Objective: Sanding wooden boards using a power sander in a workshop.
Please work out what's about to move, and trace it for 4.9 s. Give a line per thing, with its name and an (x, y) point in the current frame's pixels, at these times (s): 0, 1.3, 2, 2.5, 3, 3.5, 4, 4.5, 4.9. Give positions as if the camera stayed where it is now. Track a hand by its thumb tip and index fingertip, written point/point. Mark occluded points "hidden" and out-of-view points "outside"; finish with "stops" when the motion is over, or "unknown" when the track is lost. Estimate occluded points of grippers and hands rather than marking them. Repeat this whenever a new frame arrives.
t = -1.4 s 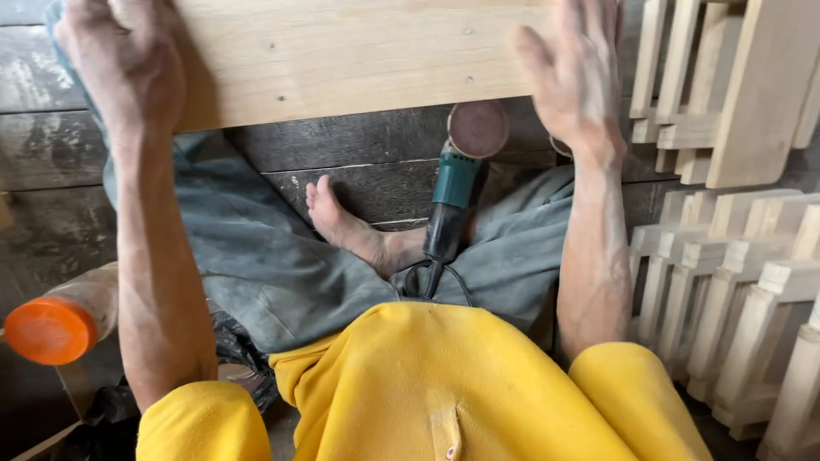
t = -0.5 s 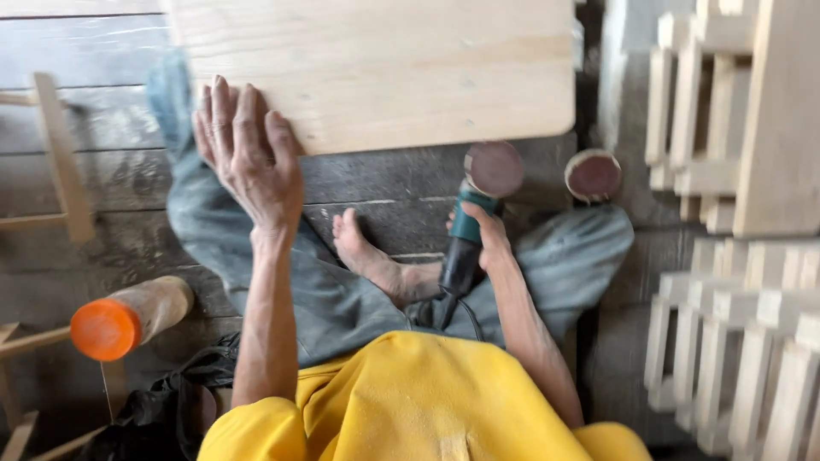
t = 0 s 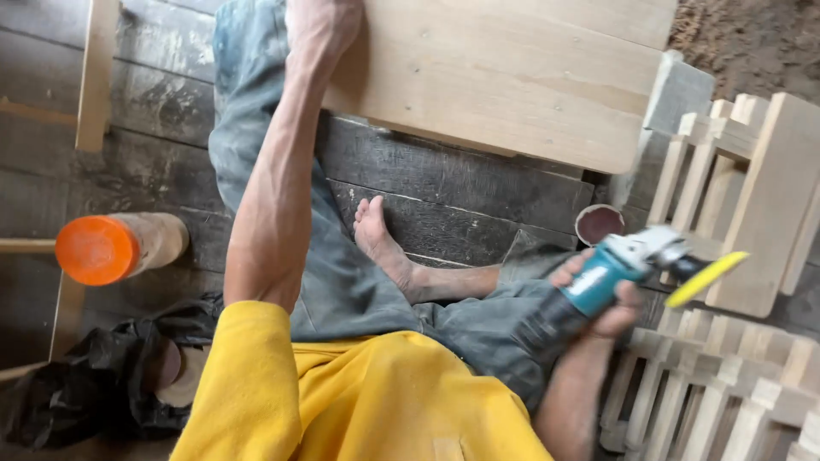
small light wooden folding table: (493, 70) (457, 48) stops
teal corded power sander with yellow pad: (605, 275) outside outside outside (414, 262) (294, 206) (23, 166) (95, 144) (329, 155)
left hand: (327, 8)/(335, 10) outside/(567, 408) (657, 397)/(600, 288) outside/(611, 384) (530, 398)/(569, 310) (433, 360)/(439, 320) (285, 221)/(299, 181) (300, 214)/(299, 173) (422, 255)/(411, 221)
right hand: (620, 287)/(587, 254) outside/(606, 422) unknown

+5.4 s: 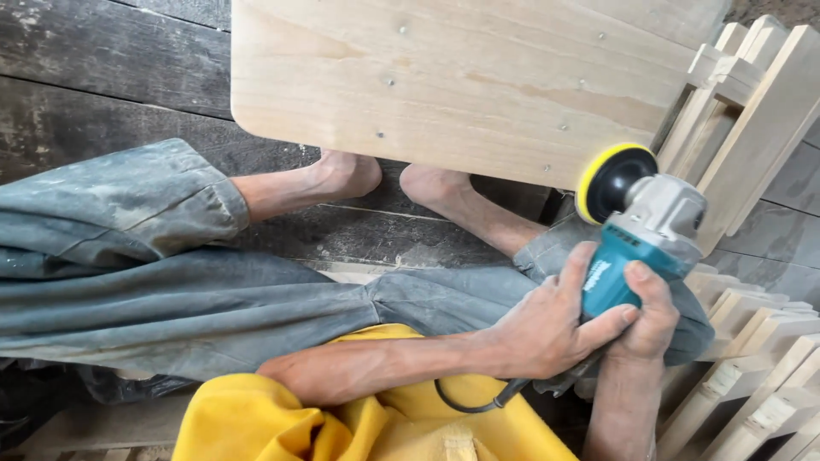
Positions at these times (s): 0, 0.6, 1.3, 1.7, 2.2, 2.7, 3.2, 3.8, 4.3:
teal corded power sander with yellow pad: (628, 262) (355, 211) (299, 204) (479, 235) (651, 238) (413, 168) (361, 154) (632, 217) (524, 143)
left hand: (626, 314)/(594, 245) (350, 278)/(337, 198) (299, 268)/(282, 185) (468, 289)/(450, 216) (610, 288)/(656, 272) (406, 237)/(390, 165) (355, 223)/(338, 150) (611, 270)/(623, 236) (523, 211)/(489, 148)
right hand: (635, 267)/(626, 230) (328, 213)/(343, 177) (254, 217)/(271, 173) (455, 239)/(459, 211) (658, 231)/(645, 207) (377, 161)/(385, 157) (295, 181)/(318, 139) (625, 211)/(622, 198) (516, 125)/(503, 117)

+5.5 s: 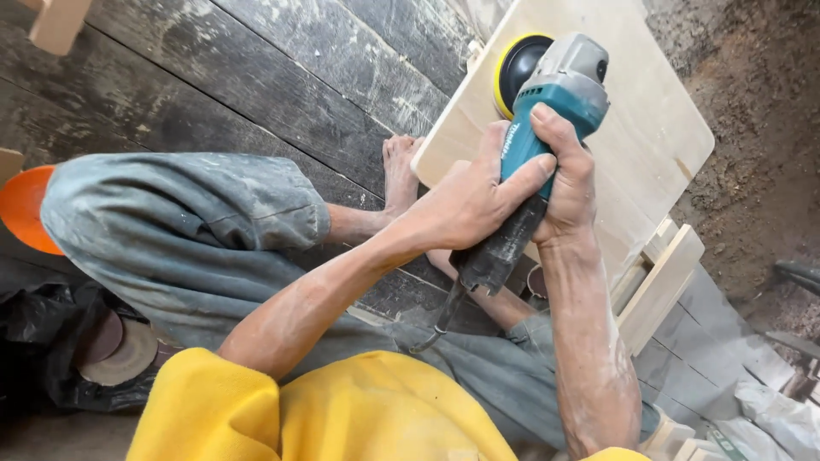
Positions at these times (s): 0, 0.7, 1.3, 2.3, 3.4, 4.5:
teal corded power sander with yellow pad: (545, 122) (526, 124) (553, 138) (670, 268) (582, 170) (499, 214)
left hand: (545, 156)/(517, 142) (529, 158)/(503, 141) (554, 174)/(527, 153) (654, 310)/(661, 287) (580, 207)/(542, 183) (493, 261)/(473, 222)
right hand: (533, 107)/(521, 102) (520, 108)/(506, 111) (544, 126)/(534, 136) (672, 267)/(656, 260) (573, 167)/(559, 171) (504, 224)/(485, 198)

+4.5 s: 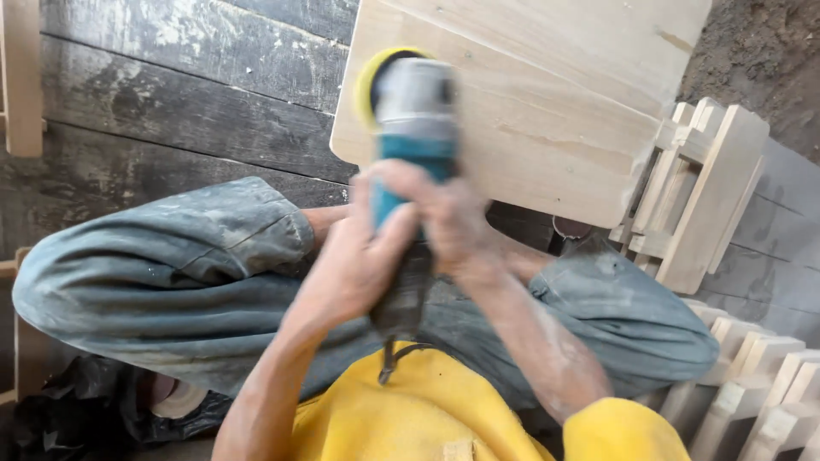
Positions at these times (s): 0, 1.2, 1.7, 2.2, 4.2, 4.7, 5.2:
small light wooden folding table: (519, 83) (519, 83) (519, 83) (519, 83) hidden (524, 109) (517, 123)
teal corded power sander with yellow pad: (413, 160) (466, 101) (616, 127) (738, 228) (774, 270) (716, 281) (423, 253)
left hand: (414, 213)/(397, 178) (479, 151)/(436, 127) (624, 162)/(586, 140) (653, 250)/(618, 247) unknown
right hand: (417, 169)/(394, 148) (482, 108)/(475, 104) (601, 126)/(592, 124) (762, 221)/(735, 207) (805, 279)/(759, 252) (753, 297)/(698, 238) (422, 241)/(415, 229)

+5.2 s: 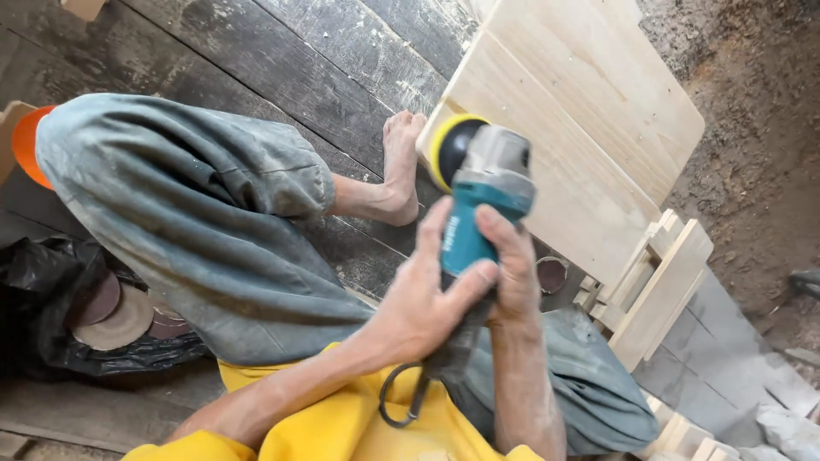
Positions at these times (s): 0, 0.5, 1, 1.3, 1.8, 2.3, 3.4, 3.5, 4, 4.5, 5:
teal corded power sander with yellow pad: (480, 218) (460, 213) (577, 303) (631, 323) (569, 259) (474, 183) (486, 165) (490, 164) (512, 181) (472, 174) (586, 298)
left hand: (490, 265)/(452, 193) (465, 254)/(438, 202) (595, 333)/(553, 279) (649, 347)/(607, 305) (582, 289)/(550, 249) (477, 211)/(452, 166) (491, 205)/(473, 167) (490, 202)/(472, 160) (508, 209)/(485, 173) (481, 211)/(457, 169) (603, 324)/(565, 283)
right hand: (482, 208)/(470, 201) (459, 210)/(451, 202) (572, 308)/(570, 284) (632, 327)/(616, 305) (571, 261)/(558, 249) (470, 167)/(460, 167) (494, 171)/(487, 168) (489, 163)/(482, 158) (509, 174)/(499, 169) (469, 174)/(465, 164) (583, 305)/(584, 284)

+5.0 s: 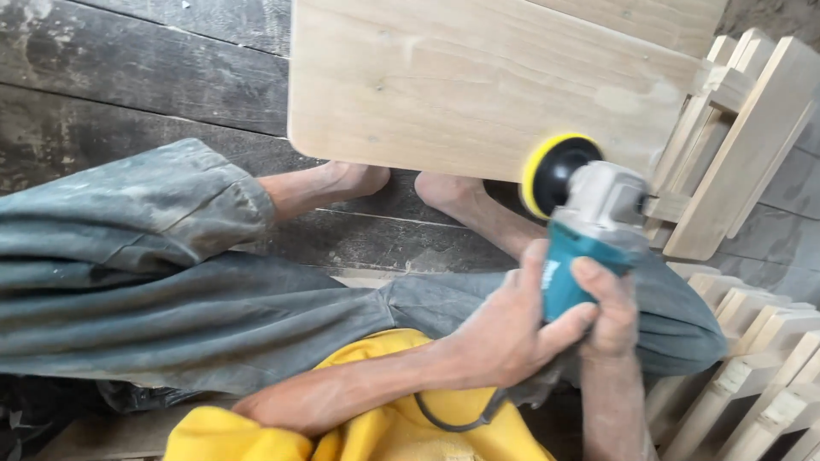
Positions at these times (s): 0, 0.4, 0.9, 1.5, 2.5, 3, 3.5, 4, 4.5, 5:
teal corded power sander with yellow pad: (579, 260) (662, 224) (337, 178) (723, 158) (544, 56) (717, 111) (749, 87) outside (789, 42) outside
left hand: (588, 313)/(549, 246) (650, 279)/(655, 250) (360, 234)/(334, 181) (729, 210)/(672, 174) (552, 111)/(511, 72) (744, 143)/(673, 116) (755, 143)/(713, 127) (345, 12)/(335, 15) (812, 79)/(726, 89) outside
right hand: (580, 266)/(584, 231) (672, 221)/(655, 189) (347, 194)/(346, 163) (714, 129)/(688, 124) (517, 47)/(514, 59) (706, 104)/(693, 94) (757, 78)/(724, 75) outside (794, 32)/(752, 20) outside

